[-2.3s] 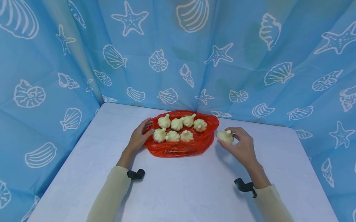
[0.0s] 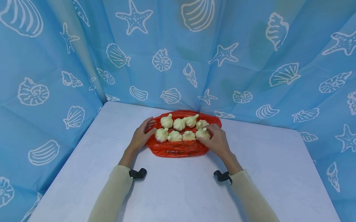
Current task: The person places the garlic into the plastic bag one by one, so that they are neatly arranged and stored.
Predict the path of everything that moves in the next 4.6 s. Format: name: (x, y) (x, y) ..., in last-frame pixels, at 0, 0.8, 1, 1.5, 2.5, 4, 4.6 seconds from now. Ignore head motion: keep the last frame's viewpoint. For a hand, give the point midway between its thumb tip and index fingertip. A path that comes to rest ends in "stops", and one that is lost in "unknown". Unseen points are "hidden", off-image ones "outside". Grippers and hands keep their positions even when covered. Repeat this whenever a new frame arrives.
right hand: (202, 132) (203, 135) (204, 135) (200, 134) (208, 137) (211, 145) (214, 148)

